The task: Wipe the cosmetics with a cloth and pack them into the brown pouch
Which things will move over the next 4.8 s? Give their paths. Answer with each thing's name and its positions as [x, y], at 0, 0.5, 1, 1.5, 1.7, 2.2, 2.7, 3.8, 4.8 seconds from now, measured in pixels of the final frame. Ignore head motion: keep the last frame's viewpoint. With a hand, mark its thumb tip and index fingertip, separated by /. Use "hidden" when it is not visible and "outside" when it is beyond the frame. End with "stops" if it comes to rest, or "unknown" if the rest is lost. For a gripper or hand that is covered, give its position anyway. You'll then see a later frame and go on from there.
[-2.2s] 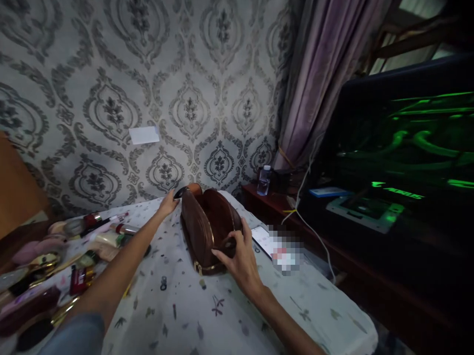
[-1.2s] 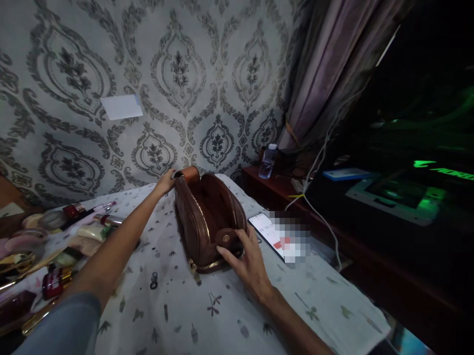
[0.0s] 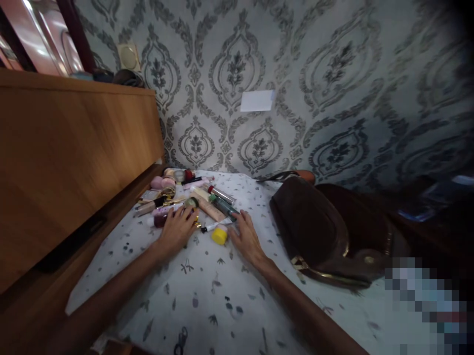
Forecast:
white wiping cloth: hidden hidden hidden hidden hidden hidden [182, 190] [196, 252] [193, 254]
left hand: [196, 225]/[200, 213] [174, 181]/[174, 176] [183, 182]/[189, 182] [185, 201]/[189, 199] [181, 215]/[187, 205] [181, 224]/[186, 218] [170, 185]/[171, 185] [192, 258]/[201, 251] [185, 253]/[197, 243]
right hand: [230, 227]/[230, 215] [231, 223]/[230, 214] [233, 224]/[229, 213] [224, 228]/[225, 216] [217, 237]/[219, 223] [220, 235]/[221, 222] [219, 234]/[220, 220] [219, 240]/[218, 223] [221, 240]/[217, 225]

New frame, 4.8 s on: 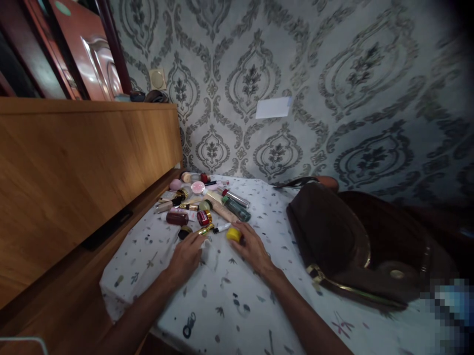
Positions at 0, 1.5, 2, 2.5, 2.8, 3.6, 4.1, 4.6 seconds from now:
white wiping cloth: [205, 249] hidden [199, 195] [197, 236] [197, 249] [212, 283] [218, 287] [257, 278]
red jar with rose-gold lid: [204, 178] hidden [215, 179] [213, 214] [210, 243] [227, 258] [236, 271] hidden
left hand: [198, 247]/[209, 240] [210, 182]/[209, 176] [215, 184]/[214, 174] [215, 227]/[212, 206] [211, 256]/[210, 233] [229, 274]/[225, 247] [207, 300]/[218, 284] [248, 263]/[248, 265]
right hand: [233, 240]/[230, 226] [233, 240]/[234, 224] [234, 239]/[236, 223] [229, 235]/[223, 222] [228, 243]/[224, 230] [230, 283]/[227, 248] [232, 284]/[232, 259] [241, 275]/[242, 255]

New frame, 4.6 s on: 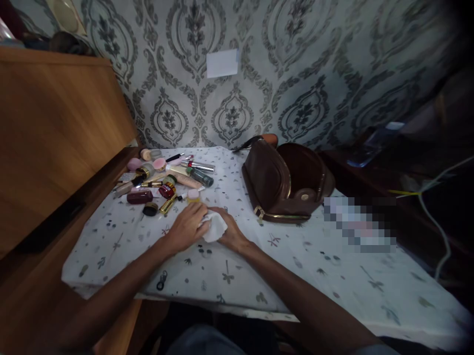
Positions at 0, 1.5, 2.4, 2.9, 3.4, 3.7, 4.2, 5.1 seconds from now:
white wiping cloth: [214, 227] [206, 214] [196, 198] [191, 191] [191, 206] [188, 203] [182, 198] [189, 204]
small jar with yellow lid: [193, 197] [193, 197] [183, 187] [182, 185] [181, 183] [183, 183] [183, 182] [180, 184]
left hand: [206, 218]/[207, 219] [199, 206]/[208, 200] [188, 198]/[198, 188] [192, 179]/[195, 177] [188, 196]/[195, 188] [184, 184]/[179, 179] [182, 186]/[182, 179] [193, 212]/[198, 205]
right hand: [204, 229]/[203, 213] [210, 221]/[213, 194] [210, 221]/[211, 200] stops

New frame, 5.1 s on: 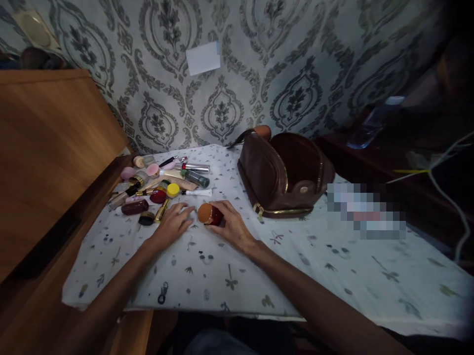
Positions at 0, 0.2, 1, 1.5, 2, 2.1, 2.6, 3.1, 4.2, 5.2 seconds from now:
white wiping cloth: [185, 209] [185, 214] [196, 210] [192, 214] [201, 213] [203, 212] [208, 207] [205, 209] [206, 214] [205, 209]
red jar with rose-gold lid: [210, 214] [208, 217] [204, 220] [205, 218] [210, 217] [211, 216] [218, 209] [215, 210] [214, 216] [215, 213]
left hand: [190, 217]/[195, 209] [183, 210]/[186, 208] [200, 204]/[203, 197] [200, 200]/[197, 214] [205, 210]/[208, 209] [207, 213]/[211, 211] [207, 213]/[212, 200] [208, 212]/[205, 202] [207, 212]/[206, 209] [207, 217]/[213, 200]

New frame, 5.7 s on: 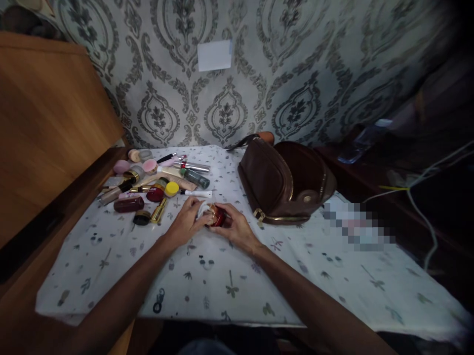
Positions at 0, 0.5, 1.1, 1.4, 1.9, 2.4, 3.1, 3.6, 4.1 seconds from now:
white wiping cloth: [203, 209] [205, 211] [215, 212] [212, 220] [205, 217] [203, 216] [206, 210] [201, 209] [200, 213]
left hand: [209, 214]/[210, 206] [202, 209]/[208, 195] [209, 217]/[222, 204] [210, 214]/[218, 205] [204, 206]/[206, 217] [206, 211]/[207, 211] [202, 212]/[212, 209] [197, 212]/[204, 205] [198, 214]/[203, 208]
right hand: [210, 228]/[212, 205] [214, 219]/[216, 201] [225, 206]/[218, 207] [215, 221]/[212, 210] [217, 218]/[215, 205] [213, 225]/[214, 202] [208, 235]/[210, 208] [207, 236]/[209, 205] [211, 226]/[210, 214]

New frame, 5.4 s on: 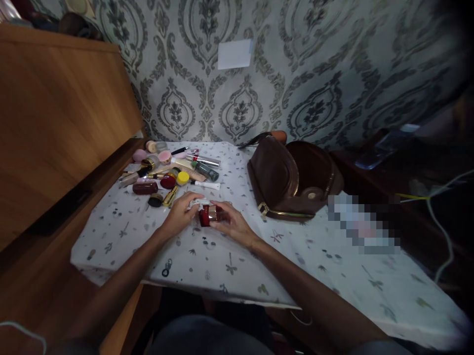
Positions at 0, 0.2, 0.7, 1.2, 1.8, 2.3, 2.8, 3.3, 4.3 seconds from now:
white wiping cloth: [197, 203] [195, 207] [208, 213] [203, 210] [209, 218] [202, 211] [209, 215] [207, 213] [211, 216]
left hand: [198, 205]/[205, 199] [197, 206]/[204, 204] [201, 216]/[210, 215] [199, 211]/[206, 208] [202, 223]/[215, 218] [198, 212]/[206, 208] [202, 221]/[215, 215] [202, 216]/[211, 211] [203, 220]/[216, 215]
right hand: [210, 223]/[209, 202] [211, 223]/[212, 204] [211, 223]/[213, 206] [212, 220]/[210, 201] [213, 223]/[212, 201] [213, 221]/[211, 207] [215, 214]/[212, 204] [215, 224]/[213, 204] [216, 219]/[213, 207]

